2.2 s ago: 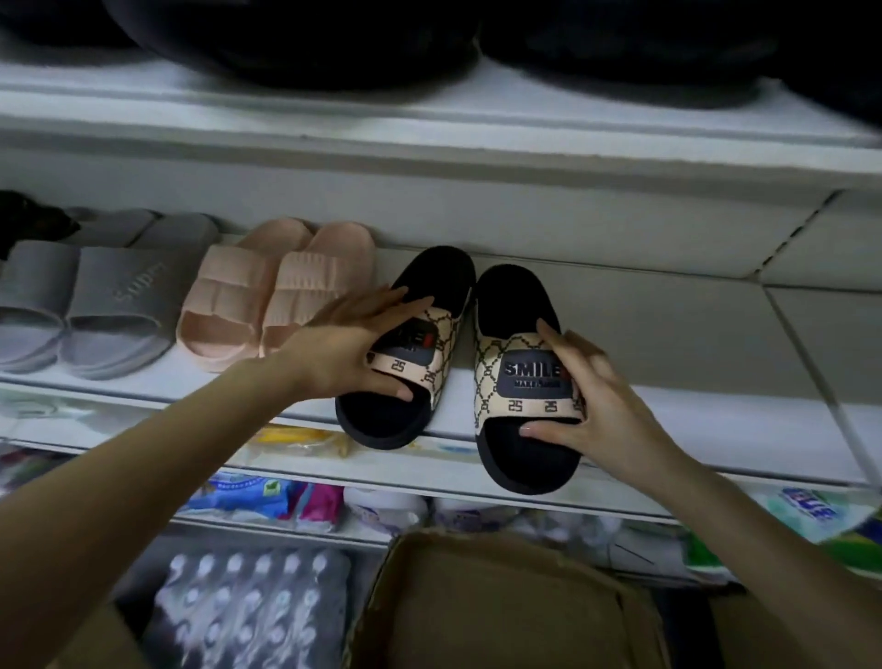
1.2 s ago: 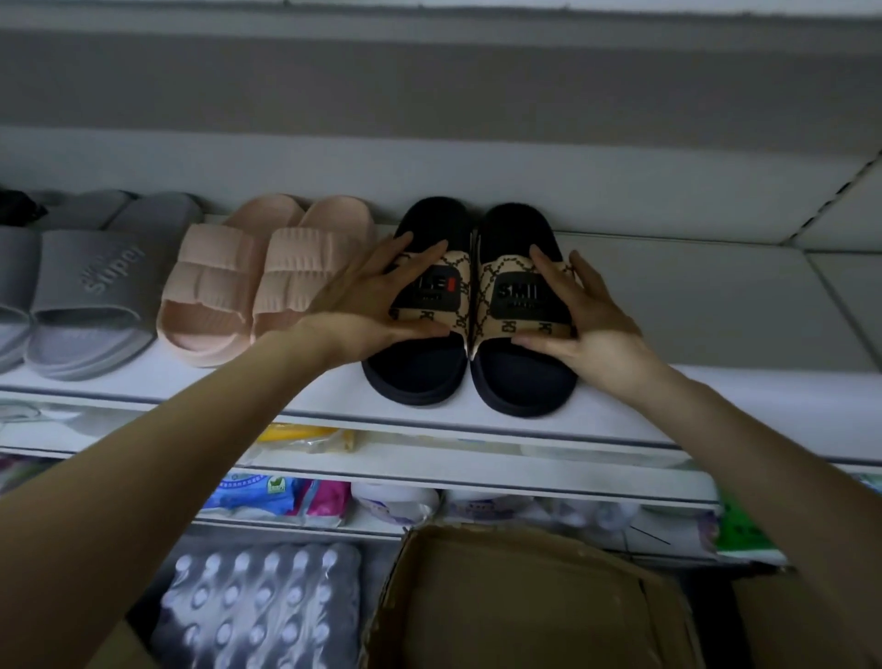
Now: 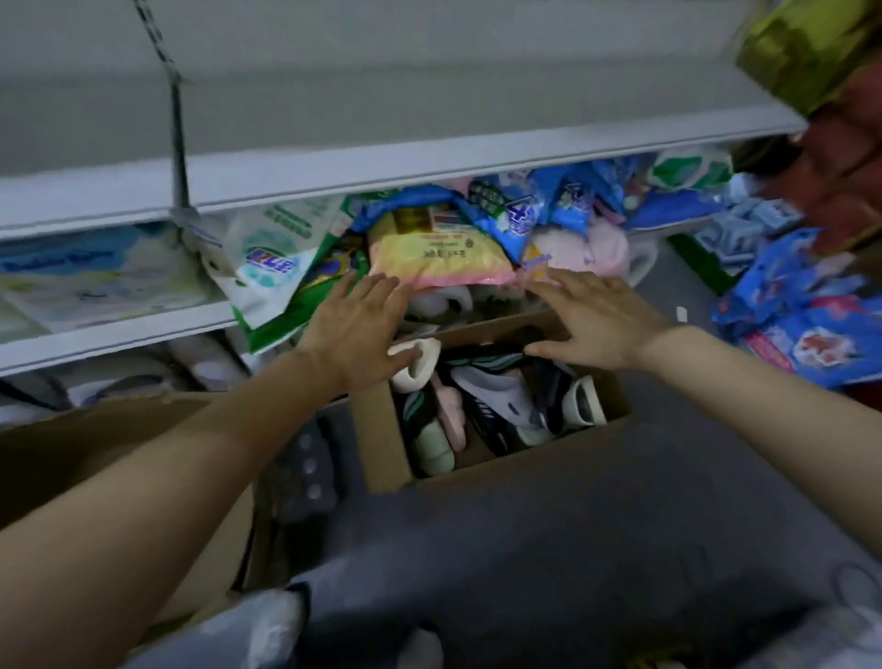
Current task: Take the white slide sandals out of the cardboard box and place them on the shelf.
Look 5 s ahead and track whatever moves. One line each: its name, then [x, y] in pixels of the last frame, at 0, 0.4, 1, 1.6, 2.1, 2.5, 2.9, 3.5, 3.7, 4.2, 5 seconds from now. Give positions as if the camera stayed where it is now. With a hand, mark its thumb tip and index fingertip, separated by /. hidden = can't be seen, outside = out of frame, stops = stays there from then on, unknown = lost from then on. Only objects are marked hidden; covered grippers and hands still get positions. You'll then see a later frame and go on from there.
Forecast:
grayish-white slide sandal: [496, 396] [496, 396] [496, 396] [498, 394] [534, 365] [519, 354] [507, 376] [508, 371] [510, 366] [523, 361] [281, 465]
grayish-white slide sandal: hidden [559, 363] [559, 363] [559, 363] [559, 363] [559, 363] [559, 366] [571, 358] [574, 347] [602, 340] [582, 409]
left hand: [420, 348]/[408, 277] [436, 382]/[418, 343] [452, 371]/[425, 348] [472, 362]/[434, 355] [558, 351]/[544, 356] [548, 349]/[514, 362] [522, 380]/[512, 377] [523, 376]/[514, 372] [525, 369]/[512, 367] [532, 372]/[524, 364] [288, 575]/[17, 374]
right hand: [524, 346]/[525, 274] [530, 386]/[538, 349] [510, 389]/[512, 380] [507, 399]/[515, 399] [531, 351]/[522, 353] [573, 360]/[567, 360] [560, 374]/[567, 384] [564, 359]/[572, 371] [577, 359]/[576, 361] [599, 329]/[597, 322] [456, 394]/[337, 318]

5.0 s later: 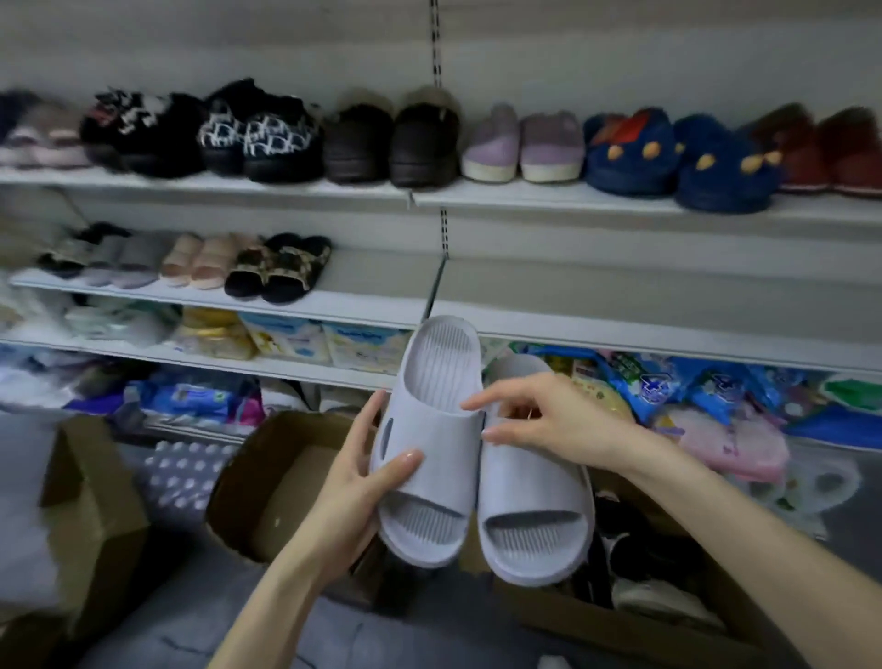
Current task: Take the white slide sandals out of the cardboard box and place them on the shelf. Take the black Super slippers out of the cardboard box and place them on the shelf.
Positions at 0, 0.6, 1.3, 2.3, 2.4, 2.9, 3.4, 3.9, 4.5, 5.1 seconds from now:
grayish-white slide sandal: [431, 441] [357, 311] [241, 308] [318, 288] [317, 288] [312, 284] [315, 278] [318, 280] [339, 283] hidden
grayish-white slide sandal: [533, 472] [466, 328] [296, 308] [361, 290] [354, 287] [344, 283] [355, 274] [350, 275] [371, 276] hidden
left hand: [426, 459]/[395, 392] [350, 274]/[344, 242] [253, 299]/[240, 301] [333, 274]/[331, 273] [331, 281]/[337, 272] [327, 308]/[338, 270] [327, 299]/[344, 268] [325, 299]/[341, 265] [428, 305]/[439, 277] [589, 442]/[584, 407]
right hand: [479, 433]/[459, 404] [390, 286]/[400, 288] [283, 299]/[274, 285] [362, 289]/[364, 274] [358, 294]/[365, 271] [358, 306]/[365, 270] [369, 294]/[372, 258] [366, 292]/[367, 258] [453, 317]/[463, 279] [665, 460]/[669, 422]

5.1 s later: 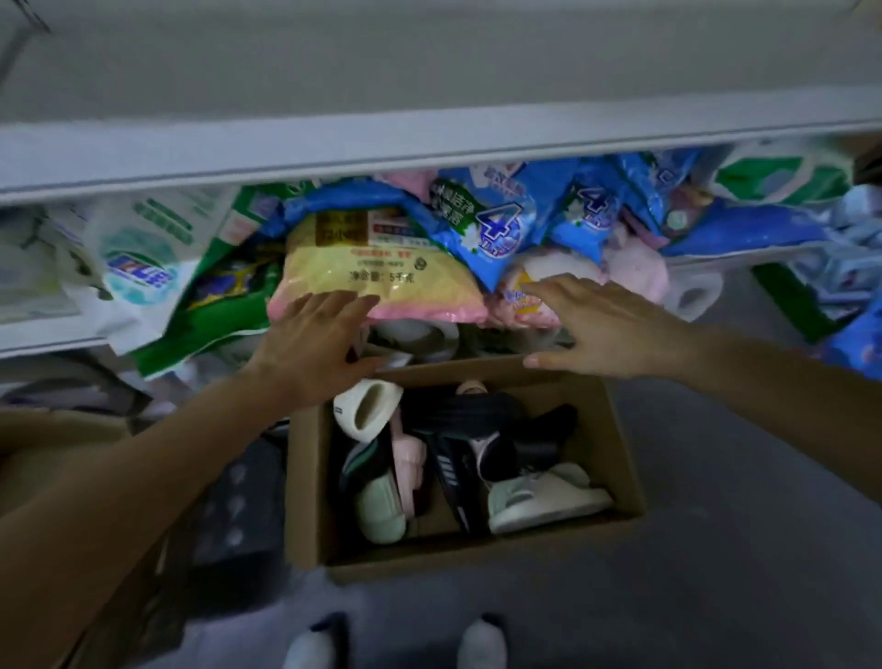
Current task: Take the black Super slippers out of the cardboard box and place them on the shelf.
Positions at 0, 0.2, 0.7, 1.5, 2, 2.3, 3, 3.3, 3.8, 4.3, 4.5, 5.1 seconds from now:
black Super slipper: [526, 444] [526, 444] [526, 444] [502, 437] [461, 459] [496, 453] [537, 433] [531, 440] [523, 444] [542, 462] [566, 469] outside
black Super slipper: [456, 480] [456, 480] [456, 480] [456, 480] [456, 480] [456, 480] [456, 480] [456, 480] [458, 462] [489, 472] [522, 481] hidden
left hand: [388, 357]/[375, 291] [396, 406]/[384, 352] [397, 449]/[381, 407] [402, 420]/[393, 414] [446, 456]/[452, 459] [485, 467]/[483, 469] [435, 478]/[438, 486] [467, 464]/[447, 474] [452, 479]/[443, 474] [443, 475]/[445, 475] [448, 496]/[457, 495] [435, 617]/[476, 557]
right hand: [517, 359]/[519, 281] [526, 413]/[527, 350] [518, 463]/[546, 468] [500, 422]/[507, 417] [464, 447]/[460, 434] [505, 451]/[520, 444] [531, 427]/[555, 413] [529, 430]/[552, 418] [522, 432]/[540, 423] [542, 451]/[550, 445] [573, 459]/[570, 451] [814, 543]/[745, 409]

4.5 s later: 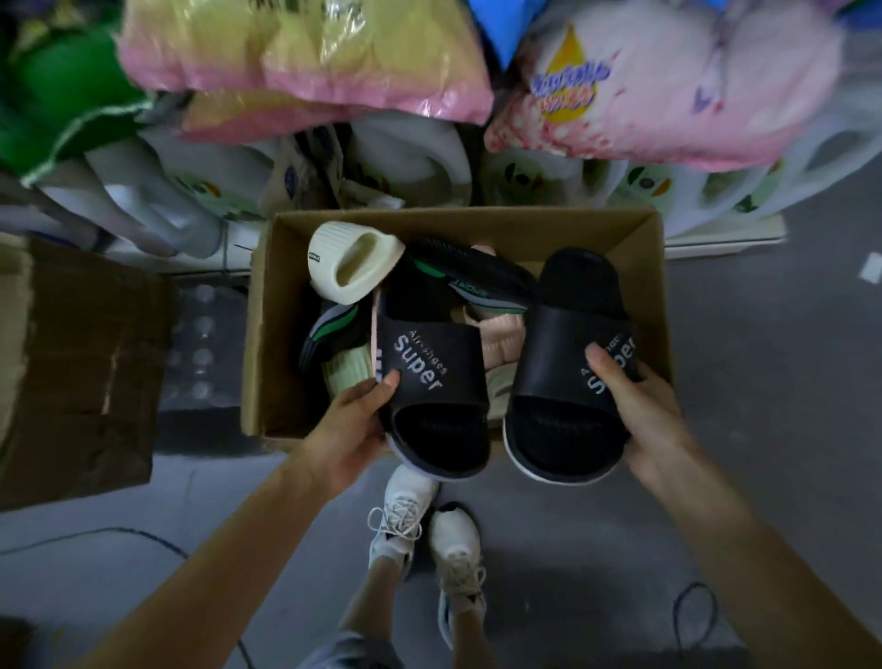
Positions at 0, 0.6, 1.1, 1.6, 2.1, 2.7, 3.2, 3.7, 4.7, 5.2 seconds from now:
black Super slipper: [571, 366] hidden hidden hidden hidden hidden outside outside outside outside
black Super slipper: [430, 370] hidden hidden hidden hidden hidden hidden outside hidden outside

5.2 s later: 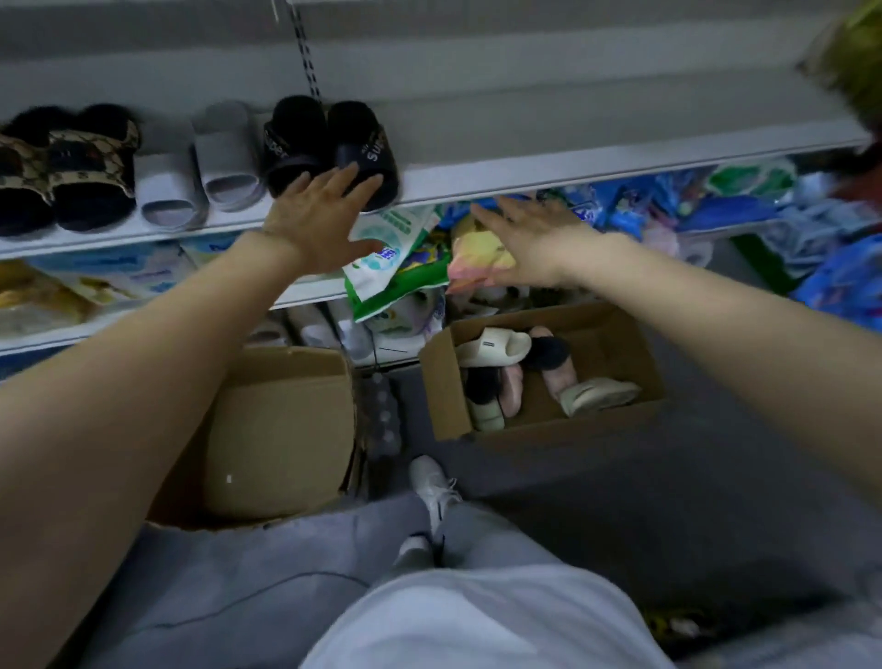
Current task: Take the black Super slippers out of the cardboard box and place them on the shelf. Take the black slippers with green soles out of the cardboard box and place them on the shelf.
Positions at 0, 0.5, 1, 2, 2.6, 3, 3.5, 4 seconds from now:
black slipper with green insole: [481, 382] [481, 382] [481, 382] [483, 383] [495, 377] [513, 382] [615, 323] [817, 254]
black slipper with green insole: [546, 352] [546, 352] [546, 352] [544, 348] [551, 352] [577, 342] [698, 291] outside
left hand: [380, 244]/[376, 168] [490, 240]/[482, 173] [525, 367]/[493, 334] [484, 382]/[473, 398] [492, 386]/[492, 389] [506, 399]/[505, 393] [608, 351]/[613, 341] outside/[831, 229]
right hand: [479, 281]/[474, 201] [593, 281]/[580, 222] [609, 350]/[597, 319] [550, 345]/[553, 349] [565, 358]/[564, 355] [588, 349]/[586, 350] [709, 325]/[723, 314] outside

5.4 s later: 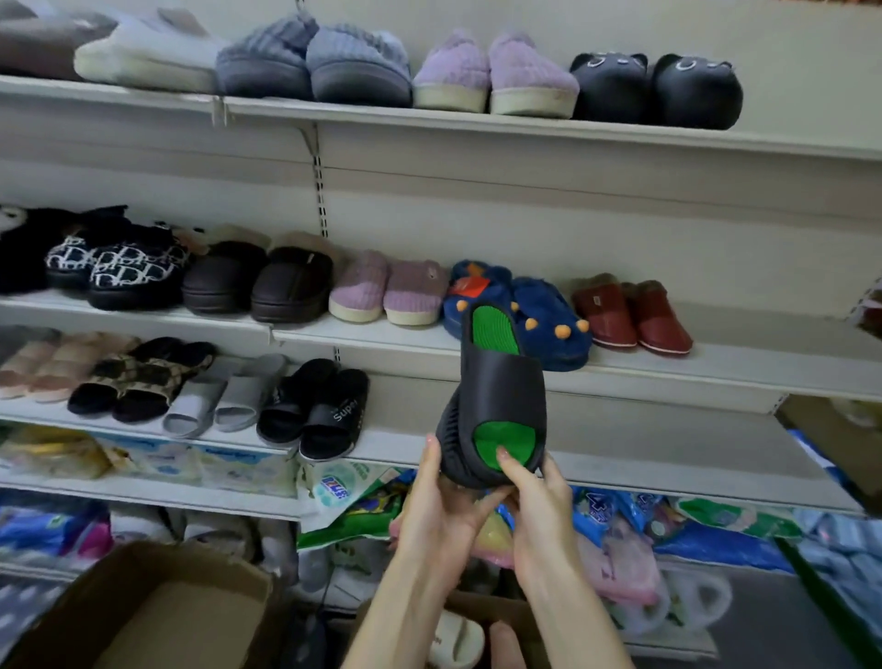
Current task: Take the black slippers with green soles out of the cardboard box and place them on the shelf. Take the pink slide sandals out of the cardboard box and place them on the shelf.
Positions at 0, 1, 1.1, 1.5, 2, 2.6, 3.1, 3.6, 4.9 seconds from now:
black slipper with green insole: [455, 441] [361, 428] [364, 421] [378, 415] [398, 427] [384, 415] [385, 407] [386, 407] hidden
black slipper with green insole: [500, 396] [422, 459] [432, 454] [433, 438] [438, 440] [443, 428] [427, 407] [424, 406] hidden
left hand: [437, 436]/[474, 430] [353, 449]/[358, 451] [360, 441]/[364, 440] [384, 441]/[378, 438] [384, 424]/[378, 410] [401, 414]/[398, 398] [401, 400]/[402, 392] [404, 400]/[404, 375] outside
right hand: [491, 454]/[502, 436] [414, 481]/[430, 486] [422, 476]/[438, 475] [429, 476]/[445, 454] [442, 456]/[458, 430] [437, 437]/[445, 411] [416, 415]/[419, 390] [419, 410]/[425, 376] outside

